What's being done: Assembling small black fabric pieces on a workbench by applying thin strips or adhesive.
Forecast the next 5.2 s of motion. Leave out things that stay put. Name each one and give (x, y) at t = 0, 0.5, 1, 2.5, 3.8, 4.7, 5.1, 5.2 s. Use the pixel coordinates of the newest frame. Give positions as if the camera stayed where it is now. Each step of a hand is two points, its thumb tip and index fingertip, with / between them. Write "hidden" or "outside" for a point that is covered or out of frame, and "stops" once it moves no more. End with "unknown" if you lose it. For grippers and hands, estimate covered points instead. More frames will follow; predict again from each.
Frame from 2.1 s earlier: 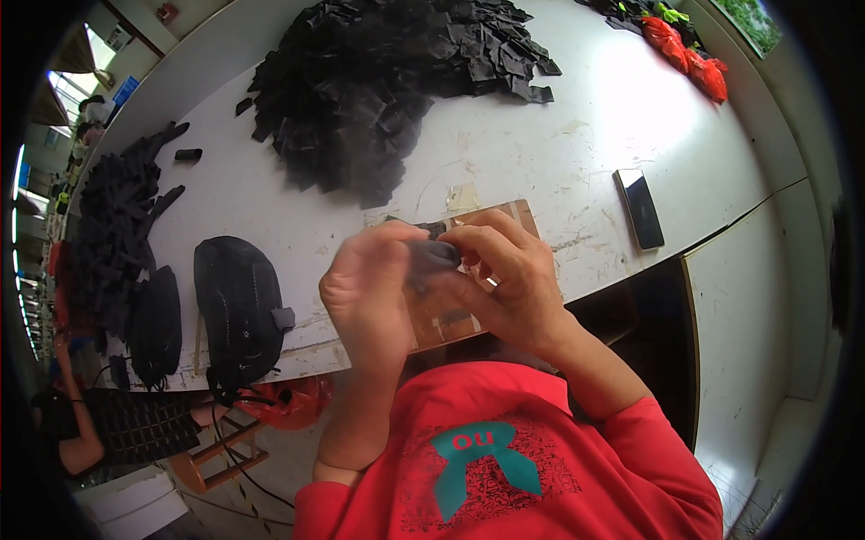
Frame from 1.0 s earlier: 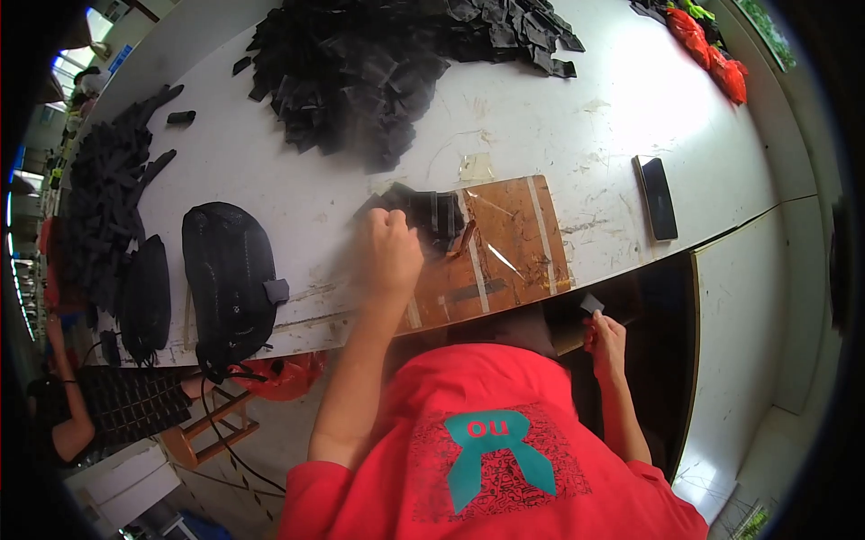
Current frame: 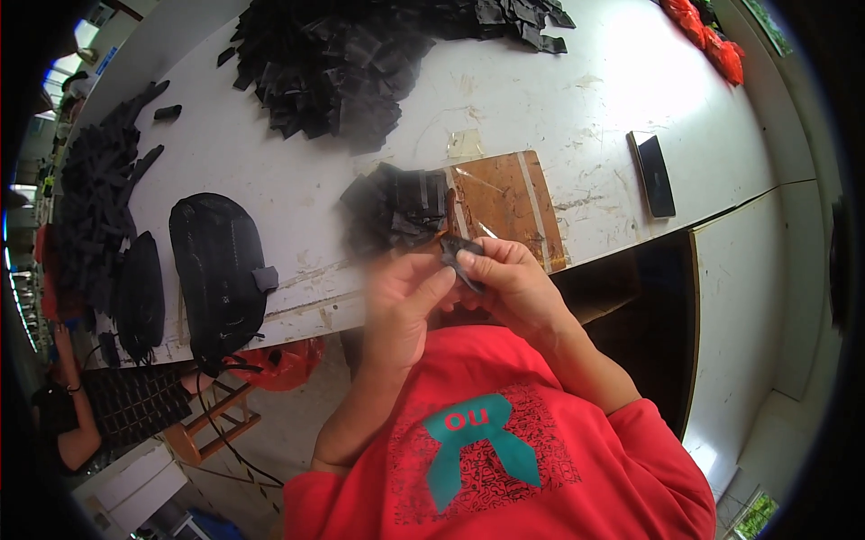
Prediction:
small black fabric piece: (461, 261) (446, 286) (450, 314) (454, 281) (441, 207) (425, 199) (586, 291) (581, 292)
left hand: (446, 273)/(446, 266) (418, 267)/(418, 266) (436, 321)/(438, 318) (449, 288)/(451, 284) (419, 200)/(400, 153) (379, 188)/(381, 181) (426, 167)/(402, 169) (424, 172)/(402, 174)
right hand: (462, 255)/(456, 265) (469, 254)/(466, 247) (464, 301)/(469, 285) (462, 306)/(469, 283) (457, 184)/(458, 201) (464, 210)/(474, 202) (591, 293)/(596, 308) (584, 295)/(589, 307)

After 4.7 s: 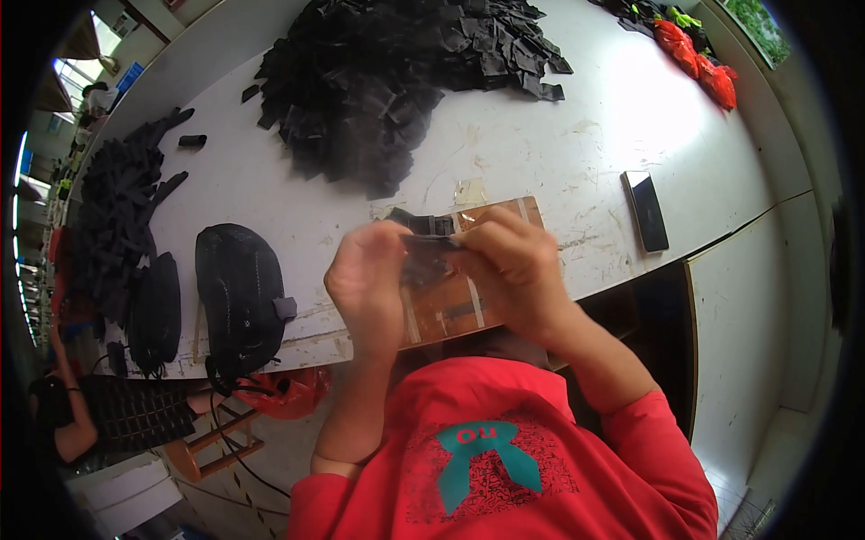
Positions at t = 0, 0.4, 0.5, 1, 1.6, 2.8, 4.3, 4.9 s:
small black fabric piece: (428, 246) (580, 323) (578, 324) hidden hidden hidden hidden hidden
small black fabric piece: hidden hidden hidden (429, 264) (432, 290) (448, 297) (425, 246) (579, 328)
left hand: (389, 235)/(391, 230) (432, 213)/(410, 214) (429, 217)/(410, 218) (410, 263)/(411, 262) (426, 294)/(426, 296) (432, 294)/(427, 287) (400, 244)/(405, 230) (458, 232)/(431, 234)
right hand: (460, 255)/(468, 248) (586, 325)/(591, 338) (581, 328)/(586, 338) (447, 313)/(455, 298) (441, 306)/(443, 292) (462, 282)/(463, 298) (464, 259)/(461, 244) (586, 330)/(589, 344)

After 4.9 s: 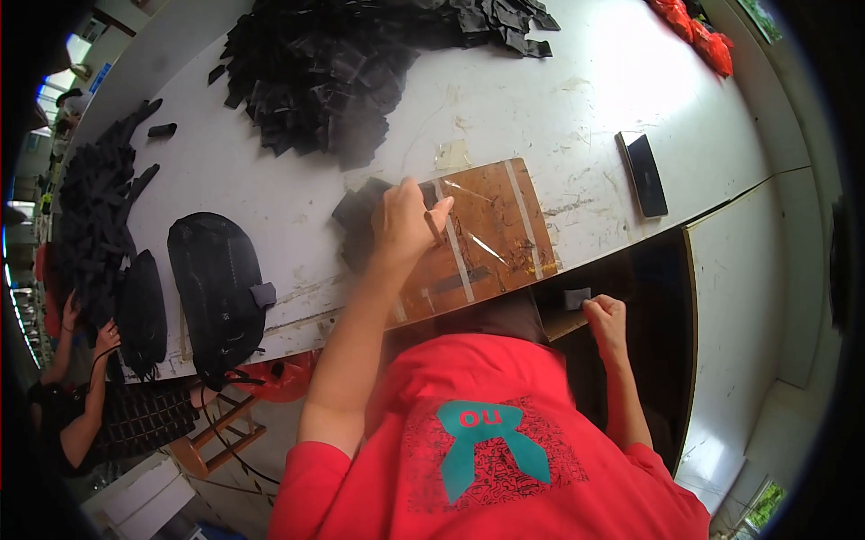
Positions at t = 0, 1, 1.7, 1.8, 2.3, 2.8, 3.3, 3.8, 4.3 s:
small black fabric piece: hidden (406, 257) (410, 275) (412, 274) (433, 278) (436, 259) (433, 261) (430, 229) (399, 224)
left hand: (444, 199)/(416, 202) (375, 274)/(367, 257) (404, 280)/(401, 275) (407, 283)/(403, 279) (409, 291)/(386, 268) (413, 260)/(403, 253) (397, 251)/(406, 240) (410, 214)/(397, 175) (348, 238)/(358, 220)
right hand: (585, 301)/(587, 315) (399, 245)/(394, 254) (413, 293)/(421, 271) (417, 288)/(419, 270) (457, 266)/(455, 264) (451, 258)/(451, 247) (450, 232)/(446, 262) (447, 213)/(454, 193) (435, 239)/(445, 217)

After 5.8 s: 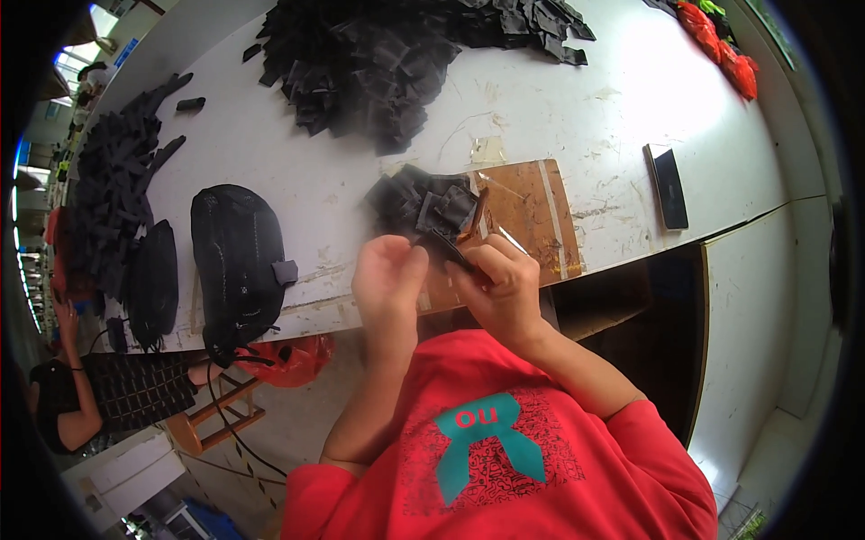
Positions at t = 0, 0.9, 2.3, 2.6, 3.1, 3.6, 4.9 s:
small black fabric piece: (445, 251) (457, 254) (449, 198) (457, 211) (600, 283) hidden hidden
left hand: (412, 248)/(411, 248) (446, 254)/(440, 246) (402, 199)/(413, 182) (418, 209)/(422, 193) (453, 196)/(442, 189) (422, 214)/(418, 207) (438, 267)/(436, 263)
right hand: (452, 269)/(461, 265) (474, 259)/(473, 250) (469, 226)/(483, 186) (488, 215)/(489, 201) (619, 288)/(623, 291) (489, 298)/(492, 278) (460, 282)/(466, 274)

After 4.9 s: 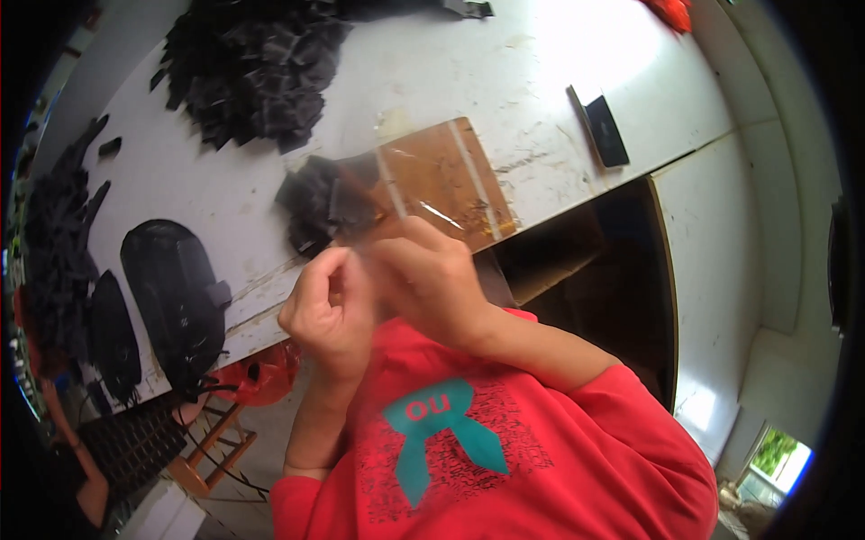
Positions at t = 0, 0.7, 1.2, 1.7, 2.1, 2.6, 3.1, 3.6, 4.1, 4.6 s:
small black fabric piece: hidden (374, 233) (361, 194) (354, 189) (346, 195) (529, 209) hidden hidden hidden hidden
small black fabric piece: hidden hidden hidden hidden hidden hidden (352, 210) (379, 247) (373, 249) (374, 234)
left hand: (351, 256)/(347, 252) (353, 233)/(347, 220) (328, 182)/(341, 149) (318, 177)/(325, 159) (289, 205)/(299, 190) (352, 192)/(342, 184) (341, 214)/(328, 209) (337, 264)/(356, 241) (362, 255)/(364, 252) (355, 250)/(342, 232)
right hand: (376, 266)/(380, 257) (390, 231)/(395, 248) (367, 154)/(377, 188) (358, 229)/(366, 158) (385, 196)/(379, 179) (548, 216)/(547, 227) (429, 276)/(430, 251) (384, 222)/(378, 234) (386, 233)/(393, 222) (396, 234)/(387, 225)

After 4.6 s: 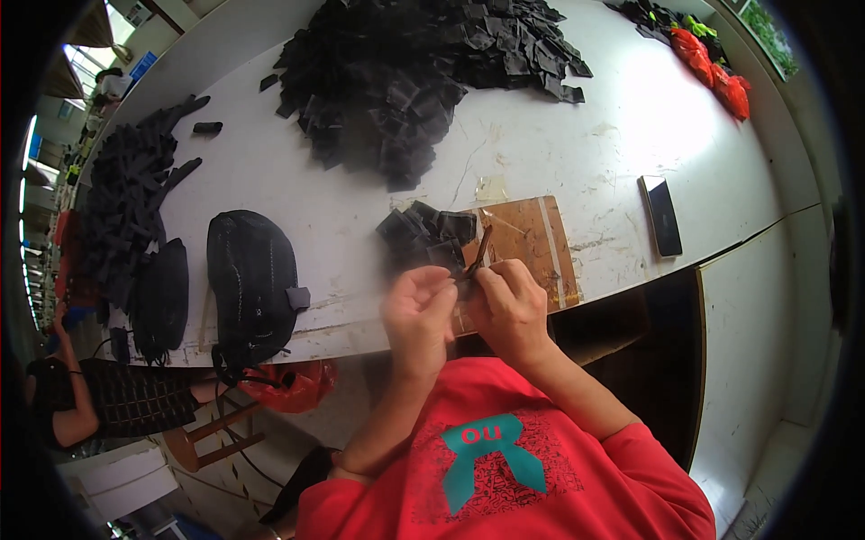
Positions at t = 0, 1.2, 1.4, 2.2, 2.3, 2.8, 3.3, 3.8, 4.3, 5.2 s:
small black fabric piece: (464, 282) (476, 241) (457, 228) (467, 239) (460, 242) (451, 234) (502, 222) (510, 294) (571, 310) hidden
left hand: (444, 292)/(437, 274) (447, 226)/(450, 217) (406, 219)/(423, 218) (444, 236)/(446, 229) (468, 245)/(462, 228) (457, 246)/(455, 242) (468, 265)/(461, 248) (492, 291)/(488, 278) (421, 251)/(428, 244) (385, 247)/(385, 245)
right hand: (482, 285)/(477, 277) (467, 268)/(486, 215) (468, 250)/(481, 209) (476, 245)/(483, 229) (478, 248)/(485, 233) (483, 238)/(490, 229) (534, 220)/(513, 255) (517, 272)/(510, 262) (573, 291)/(573, 294) (435, 327)/(450, 281)

